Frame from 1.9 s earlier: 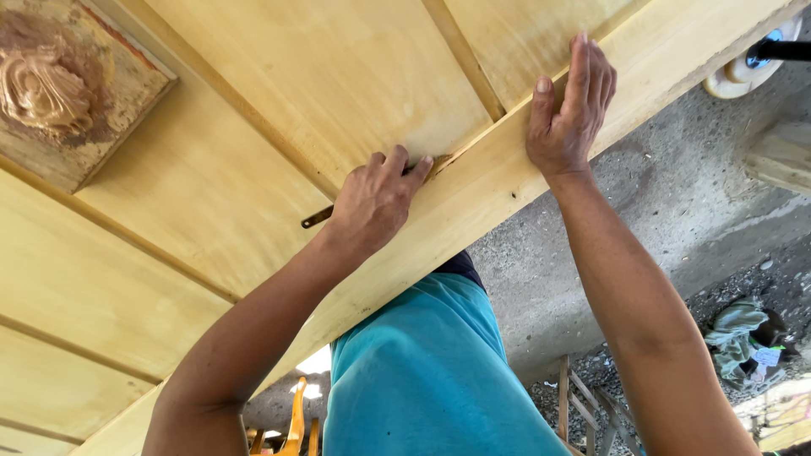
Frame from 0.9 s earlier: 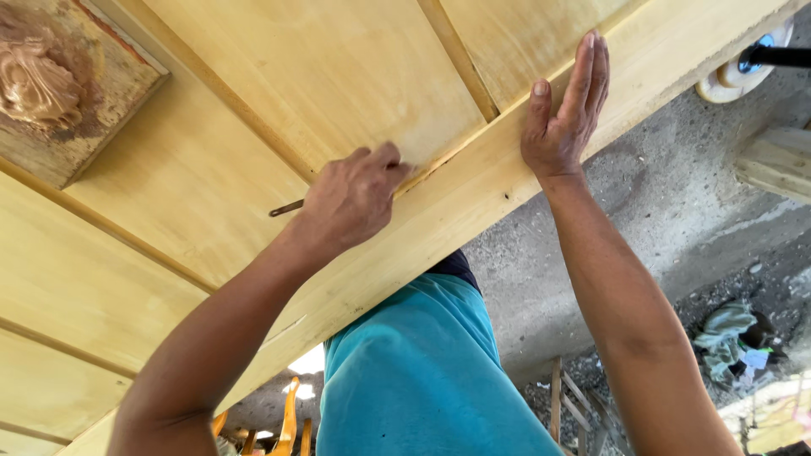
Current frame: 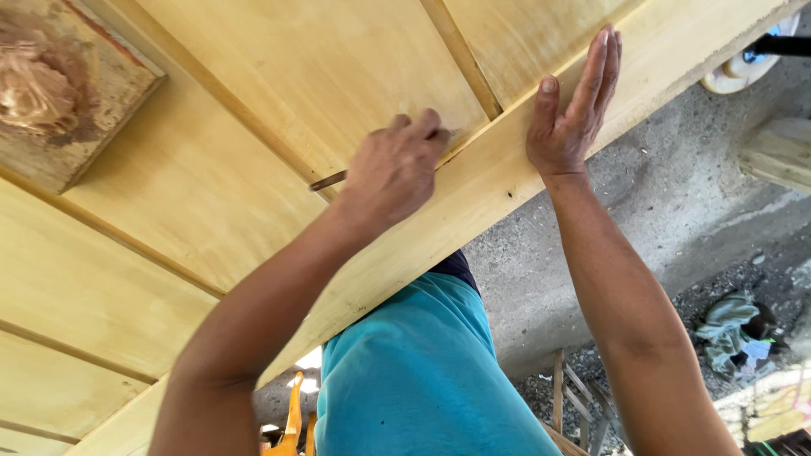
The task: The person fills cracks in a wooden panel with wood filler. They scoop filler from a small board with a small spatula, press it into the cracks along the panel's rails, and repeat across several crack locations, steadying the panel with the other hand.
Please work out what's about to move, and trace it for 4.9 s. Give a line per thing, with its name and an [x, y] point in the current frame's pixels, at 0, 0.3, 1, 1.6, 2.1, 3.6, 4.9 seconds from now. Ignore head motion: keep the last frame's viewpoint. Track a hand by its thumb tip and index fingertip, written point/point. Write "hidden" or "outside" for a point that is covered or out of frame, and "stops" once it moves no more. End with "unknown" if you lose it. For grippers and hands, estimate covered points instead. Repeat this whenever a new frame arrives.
small thin metal spatula: [380, 162] [234, 202] [80, 204] [380, 185] [378, 167] [376, 167] [392, 167]
left hand: [431, 162]/[439, 157] [264, 174]/[272, 136] [101, 173]/[83, 137] [410, 173]/[430, 152] [423, 164]/[445, 147] [418, 167]/[441, 145] [442, 160]/[459, 141]
right hand: [552, 71]/[606, 24] [556, 65]/[608, 20] [554, 58]/[605, 17] [549, 62]/[600, 16] [543, 73]/[581, 33] [550, 74]/[581, 33] [552, 77]/[588, 35]

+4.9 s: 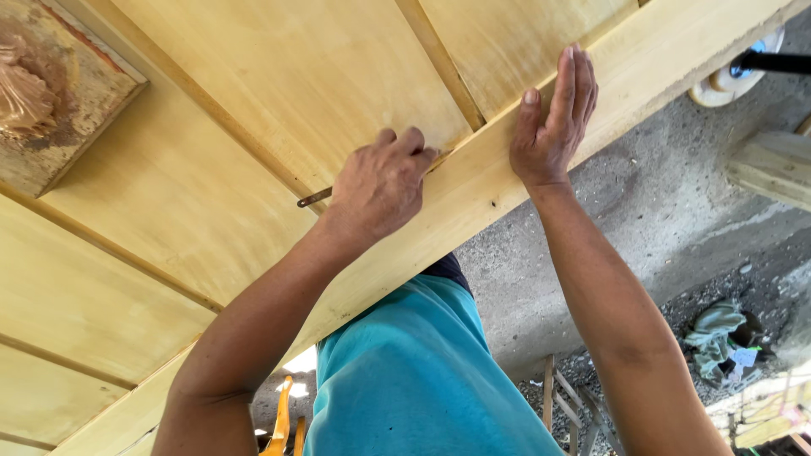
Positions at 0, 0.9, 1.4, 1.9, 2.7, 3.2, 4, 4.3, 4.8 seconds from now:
small thin metal spatula: [373, 177] [333, 205] [366, 188] [342, 209] [485, 100] [503, 86] [265, 75] [106, 78] outside
square wooden board with mound of filler: [32, 89] [32, 89] [32, 89] [32, 89] [32, 89] [32, 89] [32, 89] outside outside
left hand: [422, 172]/[440, 152] [373, 201]/[398, 180] [400, 184]/[422, 159] [376, 205]/[395, 177] [374, 286]/[293, 292] [369, 282]/[287, 288] outside outside outside
right hand: [534, 91]/[569, 50] [533, 89]/[567, 47] [535, 87]/[568, 47] [539, 90]/[569, 49] [457, 135]/[438, 143] [476, 125]/[455, 140] [193, 64]/[164, 45] [51, 79]/[41, 69] outside

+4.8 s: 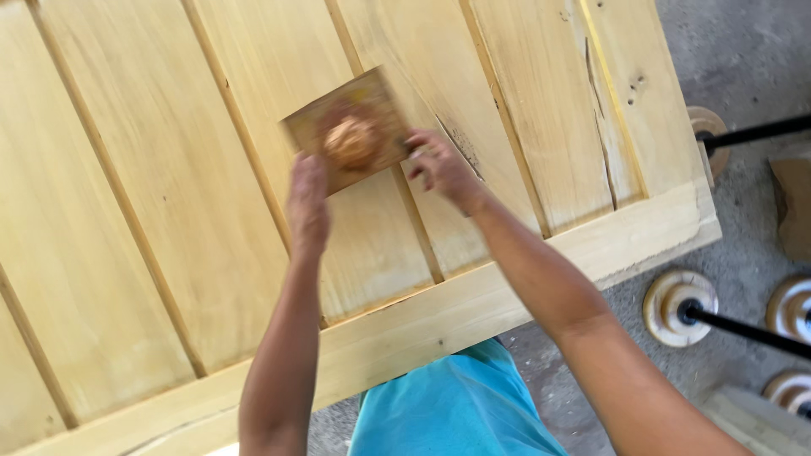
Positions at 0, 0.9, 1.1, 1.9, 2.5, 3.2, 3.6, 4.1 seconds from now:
small thin metal spatula: [428, 162] [438, 147] [440, 147] [534, 231] [529, 217] [490, 236] stops
square wooden board with mound of filler: [350, 132] [420, 102] stops
left hand: [314, 165]/[306, 149] [340, 348]/[300, 353] [341, 345]/[300, 352] [334, 349]/[296, 353] [337, 342]/[300, 347] stops
right hand: [410, 150]/[401, 141] [437, 136]/[429, 131] [436, 133]/[426, 127] [512, 252]/[500, 262] [500, 248]/[487, 264] [474, 254]/[467, 264] [472, 262]/[454, 271] [471, 262]/[463, 270]

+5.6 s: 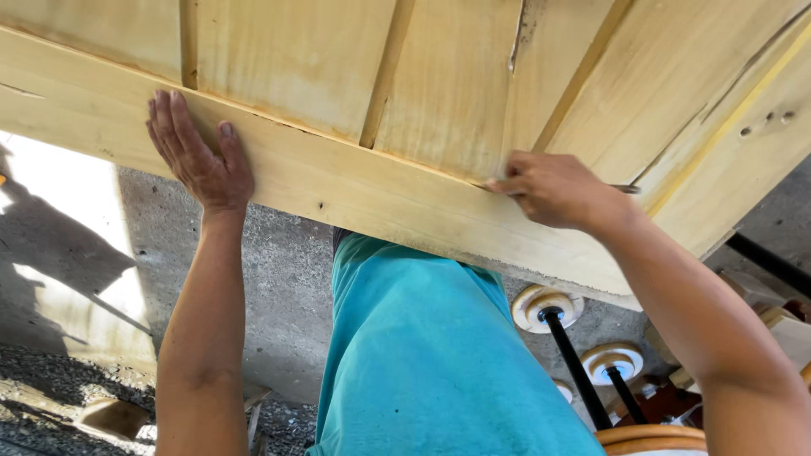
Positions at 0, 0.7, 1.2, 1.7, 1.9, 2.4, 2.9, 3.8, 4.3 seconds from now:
small thin metal spatula: [558, 187] [455, 157] [527, 187] [510, 178] [583, 163] outside outside [542, 187] [534, 186]
right hand: [509, 187]/[482, 187] [425, 160]/[403, 157] [485, 186]/[460, 182] [468, 181]/[444, 177] [536, 149]/[515, 134] outside outside [508, 188]/[481, 187] [499, 186]/[473, 185]

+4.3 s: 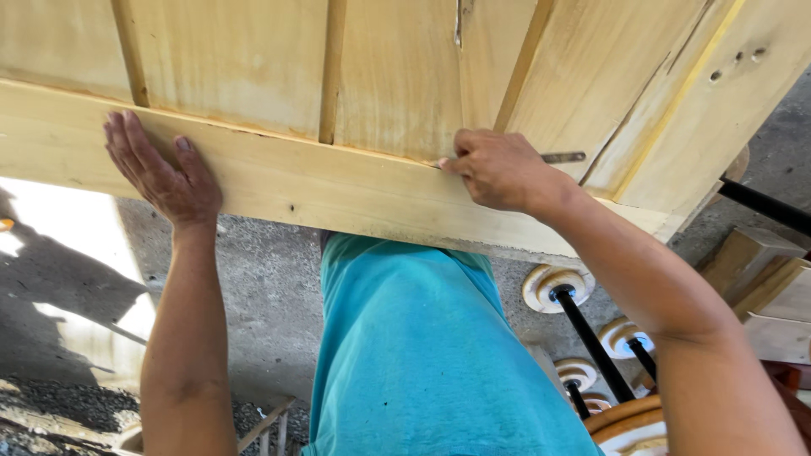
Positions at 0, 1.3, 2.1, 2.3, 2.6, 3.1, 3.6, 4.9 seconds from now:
small thin metal spatula: [507, 161] [493, 161] [539, 177] [529, 129] [488, 12] [416, 8] [343, 118] [366, 131]
left hand: [175, 136]/[124, 110] [173, 142]/[121, 116] [177, 146]/[127, 122] [182, 140]/[136, 118] [196, 148]/[153, 122] [223, 153]/[226, 132] [346, 129]/[361, 95] [404, 158]/[436, 160]
right hand: [471, 166]/[447, 168] [457, 169]/[436, 170] [499, 183]/[477, 179] [501, 110]/[489, 90] outside outside [476, 165]/[506, 154] [542, 201]/[576, 200]

